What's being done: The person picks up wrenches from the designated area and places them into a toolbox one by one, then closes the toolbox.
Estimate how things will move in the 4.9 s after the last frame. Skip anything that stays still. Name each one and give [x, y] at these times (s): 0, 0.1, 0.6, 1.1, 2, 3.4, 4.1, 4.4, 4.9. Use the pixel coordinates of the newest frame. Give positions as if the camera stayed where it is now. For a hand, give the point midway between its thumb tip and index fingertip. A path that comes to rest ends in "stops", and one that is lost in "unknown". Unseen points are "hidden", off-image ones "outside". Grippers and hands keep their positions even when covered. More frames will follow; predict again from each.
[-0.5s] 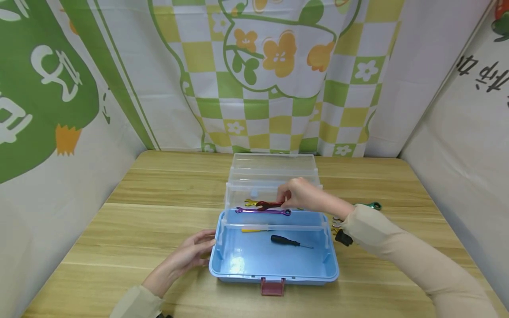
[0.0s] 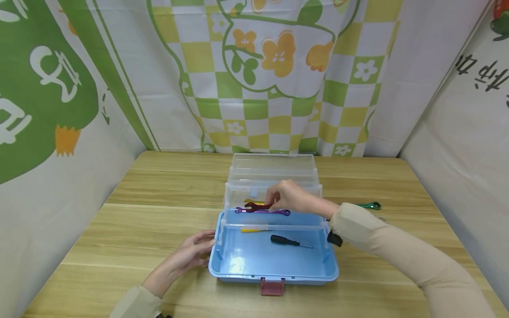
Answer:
red combination wrench: [278, 207] [277, 208] [277, 212] [277, 216] stops
right hand: [261, 209] [260, 209] [259, 213] [258, 216] [257, 216] [264, 212] [289, 205] [305, 205] [326, 212]

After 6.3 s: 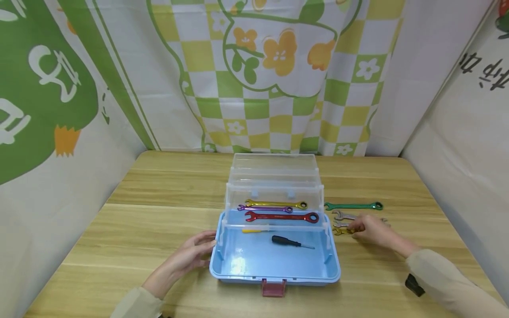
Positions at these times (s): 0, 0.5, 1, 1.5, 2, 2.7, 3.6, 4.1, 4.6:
gold combination wrench: [363, 231] [362, 231] [363, 232] [363, 233] [362, 230] [362, 220] [355, 208] [344, 203] [329, 202]
right hand: [341, 230] [341, 230] [341, 230] [341, 232] [342, 229] [346, 219] [339, 206] [327, 204] [312, 203]

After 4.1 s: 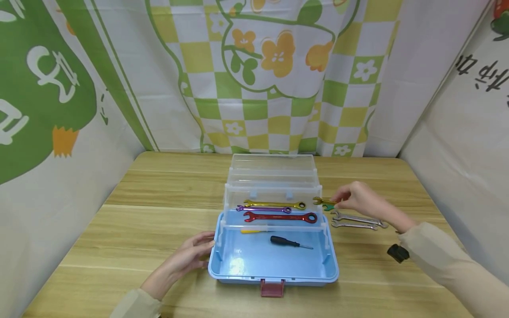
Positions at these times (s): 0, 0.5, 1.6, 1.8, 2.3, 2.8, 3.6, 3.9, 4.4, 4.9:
gold combination wrench: [342, 203] [327, 202] [293, 200] [287, 201] [275, 208] [270, 217] [266, 223] stops
right hand: [325, 204] [310, 203] [276, 201] [271, 202] [259, 209] [252, 217] [247, 221] stops

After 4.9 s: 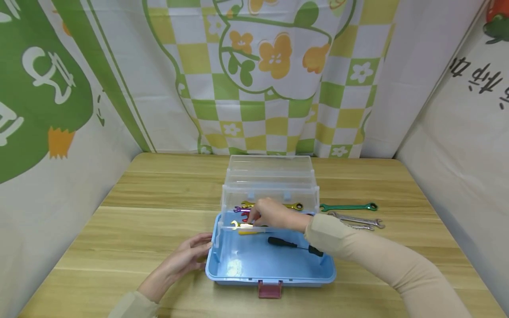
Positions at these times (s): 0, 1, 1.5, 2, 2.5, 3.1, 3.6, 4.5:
right hand: [244, 223] [254, 217] [268, 212] [291, 207] [315, 208] [331, 217] [336, 222] [338, 223]

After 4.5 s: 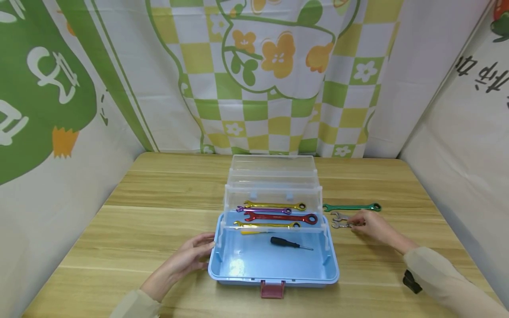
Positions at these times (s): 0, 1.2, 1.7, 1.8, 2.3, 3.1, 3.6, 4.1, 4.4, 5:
small silver open-end wrench: [355, 226] [356, 228] [356, 229] [356, 229] [356, 224] [354, 198] [348, 181] [322, 173] [305, 173] [284, 175]
right hand: [341, 223] [341, 225] [342, 226] [342, 226] [343, 222] [343, 197] [336, 179] [311, 172] [295, 172] [273, 175]

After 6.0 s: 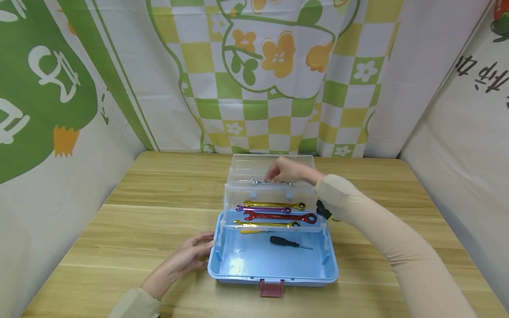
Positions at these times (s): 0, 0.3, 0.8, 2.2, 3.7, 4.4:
right hand: [262, 181] [262, 183] [262, 184] [286, 174] [342, 203] [345, 213]

